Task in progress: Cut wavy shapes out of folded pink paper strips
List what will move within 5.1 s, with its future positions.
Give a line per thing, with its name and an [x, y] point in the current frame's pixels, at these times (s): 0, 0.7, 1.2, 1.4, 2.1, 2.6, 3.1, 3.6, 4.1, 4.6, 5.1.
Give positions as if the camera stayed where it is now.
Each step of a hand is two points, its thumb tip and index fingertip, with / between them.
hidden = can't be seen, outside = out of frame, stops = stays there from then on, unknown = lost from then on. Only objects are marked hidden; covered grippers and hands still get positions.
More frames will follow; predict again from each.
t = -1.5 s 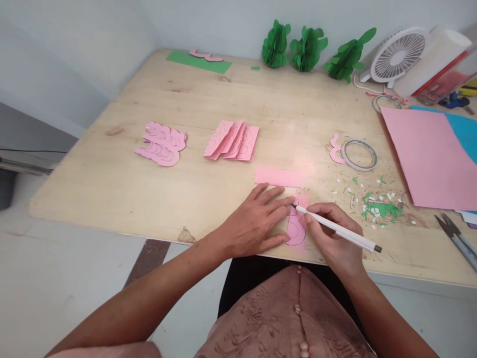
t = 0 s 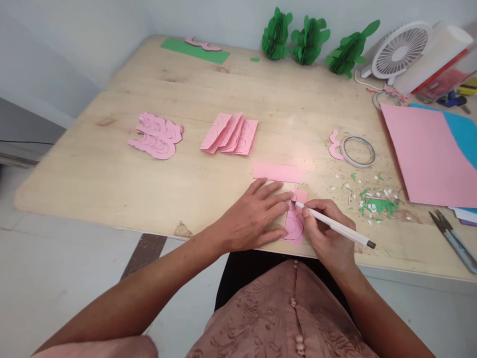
white pen: [334, 224] [330, 224] [332, 226] [334, 226] [337, 232] [339, 235] [340, 236] [342, 232] [335, 227] stops
right hand: [306, 209]/[304, 212] [305, 210]/[301, 209] [305, 210]/[303, 211] [307, 211]/[305, 212] [309, 215]/[307, 216] [310, 218]/[309, 221] [311, 219]/[309, 222] [313, 218]/[310, 220] [307, 217]/[304, 218] stops

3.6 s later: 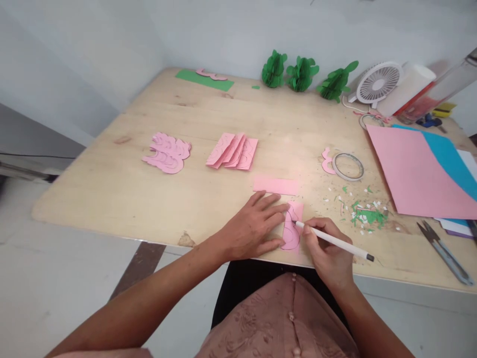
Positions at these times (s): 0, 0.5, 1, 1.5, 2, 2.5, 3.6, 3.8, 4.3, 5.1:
white pen: [333, 240] [328, 235] [329, 235] [327, 235] [327, 236] [328, 237] [333, 238] [334, 238] [334, 237] [333, 254]
right hand: [307, 227]/[305, 229] [302, 226]/[299, 228] [302, 226]/[299, 227] [300, 227]/[298, 228] [301, 227]/[298, 228] [301, 228]/[299, 229] [306, 226]/[304, 229] [306, 227]/[305, 229] [307, 225]/[306, 228] [304, 238]/[302, 241]

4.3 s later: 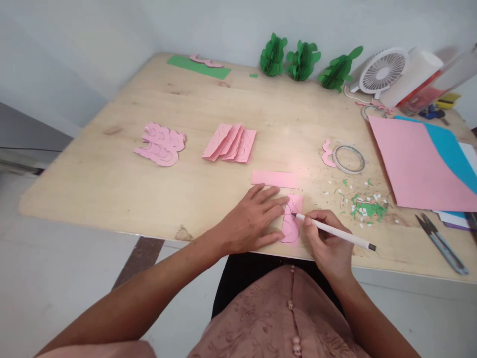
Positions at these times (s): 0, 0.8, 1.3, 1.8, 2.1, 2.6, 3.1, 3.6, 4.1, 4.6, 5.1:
white pen: [334, 231] [332, 247] [325, 246] [324, 248] [324, 249] [328, 251] [331, 254] [332, 256] [334, 260] [336, 262] [337, 264]
right hand: [306, 219]/[305, 221] [304, 232]/[301, 235] [300, 230]/[297, 233] [299, 231]/[295, 233] [299, 232]/[296, 233] [301, 233]/[299, 234] [304, 235]/[302, 236] [306, 238]/[303, 237] [306, 239]/[304, 240] [307, 241]/[305, 243] [307, 242]/[306, 245]

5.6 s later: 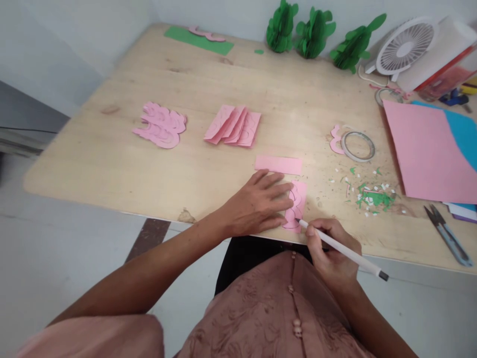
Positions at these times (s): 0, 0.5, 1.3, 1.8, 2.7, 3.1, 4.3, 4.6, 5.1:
white pen: [341, 249] [341, 248] [341, 249] [340, 251] [331, 245] stops
right hand: [310, 227]/[309, 230] [311, 227]/[309, 232] [310, 227]/[309, 231] [309, 228]/[308, 233] [301, 227]/[301, 228] stops

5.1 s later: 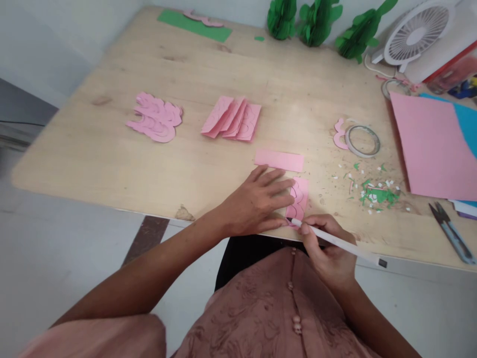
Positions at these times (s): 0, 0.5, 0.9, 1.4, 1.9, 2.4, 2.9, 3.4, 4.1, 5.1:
white pen: [337, 242] [338, 242] [342, 241] [345, 241] [348, 241] [349, 240] [365, 256] [358, 262] [357, 262] [370, 275]
wavy pink paper template: [294, 207] [294, 207] [294, 207] [294, 207] [294, 207] [294, 207] [295, 206] [298, 209] [298, 236] [343, 227]
left hand: [290, 223]/[289, 206] [289, 223]/[288, 206] [288, 223]/[289, 205] [288, 223]/[289, 206] [288, 223]/[289, 205] [287, 222]/[289, 205] [289, 224]/[292, 204] [292, 233]/[296, 219] [288, 255]/[300, 257] [296, 216]/[306, 202]
right hand: [305, 225]/[302, 228] [307, 225]/[304, 229] [309, 226]/[307, 230] [312, 226]/[310, 231] [313, 225]/[313, 229] [315, 222]/[314, 225] [333, 230]/[328, 219] [334, 235]/[326, 222] [335, 238]/[326, 223] [349, 242]/[349, 230]

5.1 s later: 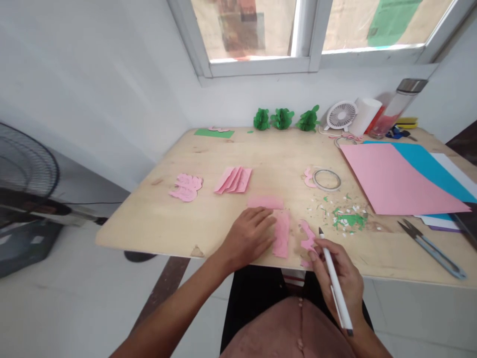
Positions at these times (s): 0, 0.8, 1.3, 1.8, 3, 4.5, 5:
white pen: [335, 280] [334, 275] [333, 275] [334, 278] [336, 271] [352, 268] [350, 268]
wavy pink paper template: [308, 243] [308, 243] [308, 243] [309, 242] [309, 236] [321, 233] [320, 234]
folded pink paper strip with traced outline: [282, 234] [239, 205] [229, 196] stops
plain folded pink paper strip: [265, 202] [265, 202] [263, 199] [275, 199] [283, 229] [270, 202] [275, 212]
left hand: [274, 239]/[280, 227] [225, 226]/[235, 221] [254, 205]/[265, 194] [271, 203]/[262, 206] [282, 222]/[284, 214] [260, 199]/[263, 203] [258, 195]/[260, 203]
right hand: [313, 254]/[314, 244] [314, 255]/[315, 245] [314, 256]/[315, 246] [315, 252]/[315, 244] [314, 245]/[314, 240] [324, 240]/[327, 234] [322, 241]/[326, 233]

